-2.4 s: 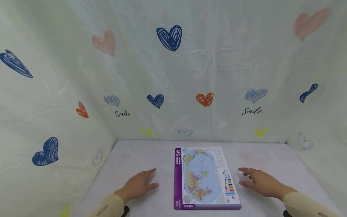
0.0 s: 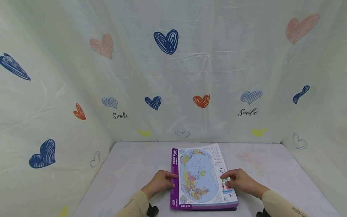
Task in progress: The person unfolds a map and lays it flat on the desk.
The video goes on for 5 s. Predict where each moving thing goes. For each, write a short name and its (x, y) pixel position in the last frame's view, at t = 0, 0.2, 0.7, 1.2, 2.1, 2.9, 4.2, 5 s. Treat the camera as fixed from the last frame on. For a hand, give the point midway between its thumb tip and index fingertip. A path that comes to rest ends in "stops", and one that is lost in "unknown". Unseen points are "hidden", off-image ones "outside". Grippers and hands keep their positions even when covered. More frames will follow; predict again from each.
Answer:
folding world map with purple border: (202, 175) (201, 175) (201, 175) (199, 173) (195, 171) (193, 171) (197, 176) (198, 177)
left hand: (174, 185) (174, 184) (171, 183) (164, 180) (148, 180) (134, 181) (120, 185) (119, 185)
right hand: (223, 184) (223, 184) (226, 182) (228, 181) (235, 178) (244, 177) (268, 184) (269, 184)

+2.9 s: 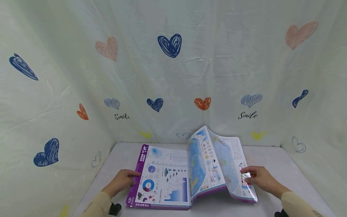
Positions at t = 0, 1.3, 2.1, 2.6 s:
folding world map with purple border: (194, 172) (197, 177) stops
left hand: (134, 182) (120, 185) stops
right hand: (244, 179) (268, 186) stops

